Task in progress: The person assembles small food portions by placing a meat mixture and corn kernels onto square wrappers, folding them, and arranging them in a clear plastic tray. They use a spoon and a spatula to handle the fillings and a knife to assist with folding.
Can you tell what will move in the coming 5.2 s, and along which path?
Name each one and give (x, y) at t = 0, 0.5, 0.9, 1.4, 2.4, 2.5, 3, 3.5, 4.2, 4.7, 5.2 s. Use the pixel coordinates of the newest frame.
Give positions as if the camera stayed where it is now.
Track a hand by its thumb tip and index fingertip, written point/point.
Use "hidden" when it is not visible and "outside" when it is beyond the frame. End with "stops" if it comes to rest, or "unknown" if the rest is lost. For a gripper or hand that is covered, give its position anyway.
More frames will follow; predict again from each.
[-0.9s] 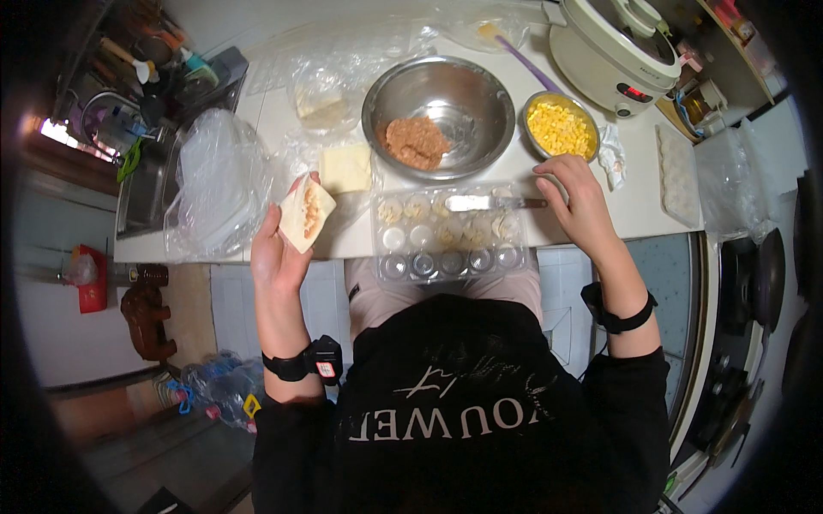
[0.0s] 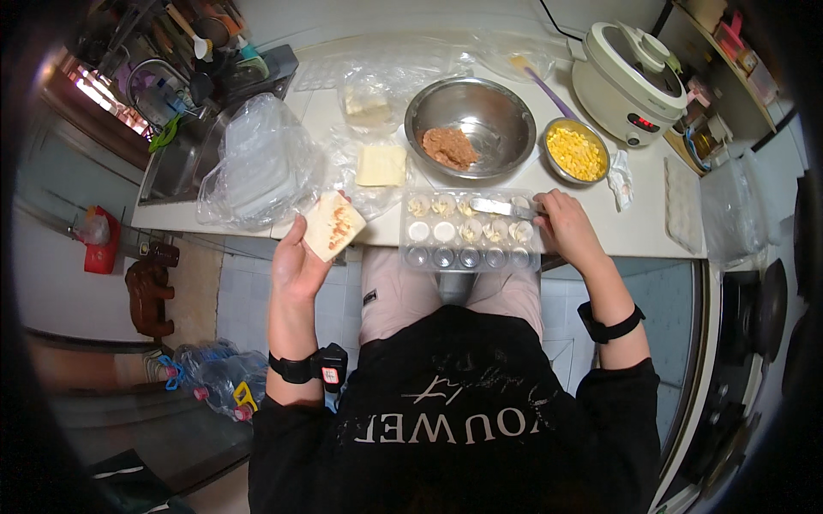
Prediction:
square wonton wrapper with meat filling: (334, 225) (366, 196) (385, 191) (397, 184) (401, 187) (391, 183) (422, 133) (422, 136) (407, 137) (373, 153) (380, 155)
flat metal filling spatula: (507, 208) (510, 207) (513, 152) (492, 150) (476, 161) (474, 152) (489, 118) (451, 151) (437, 144) (472, 145) (467, 162)
left hand: (297, 212)/(328, 195) (332, 180)/(362, 170) (350, 170)/(383, 163) (365, 162)/(396, 153) (371, 161)/(398, 158) (360, 158)/(388, 152) (390, 114)/(428, 108) (387, 123)/(424, 109) (369, 126)/(410, 113) (346, 145)/(373, 132) (350, 144)/(381, 132)
right hand: (541, 221)/(538, 204) (546, 220)/(539, 211) (547, 173)/(535, 175) (524, 163)/(514, 155) (494, 158)/(489, 162) (495, 148)/(490, 154) (525, 142)/(513, 132) (505, 201)/(467, 157) (501, 178)/(456, 145) (514, 165)/(491, 148) (485, 162)/(476, 161)

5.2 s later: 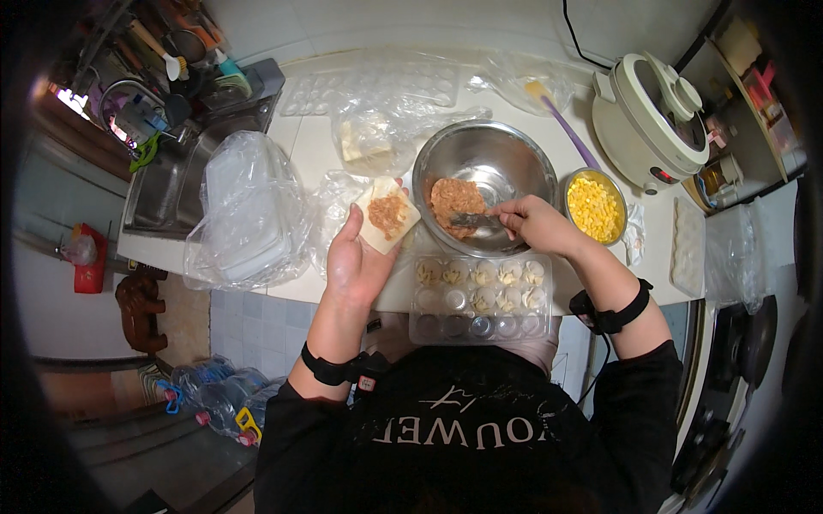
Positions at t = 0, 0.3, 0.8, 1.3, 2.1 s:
square wonton wrapper with meat filling: (386, 215) (390, 207) (419, 201) (409, 208) (390, 200)
flat metal filling spatula: (481, 220) (488, 188) (450, 228) (466, 207) (468, 217)
left hand: (352, 203)/(385, 184) (357, 194)/(395, 176) (377, 188)/(426, 169) (366, 192)/(422, 174) (352, 191)/(400, 166)
right hand: (501, 219)/(489, 214) (516, 201)/(499, 190) (503, 267)/(464, 231) (529, 242)/(482, 210) (522, 257)/(479, 224)

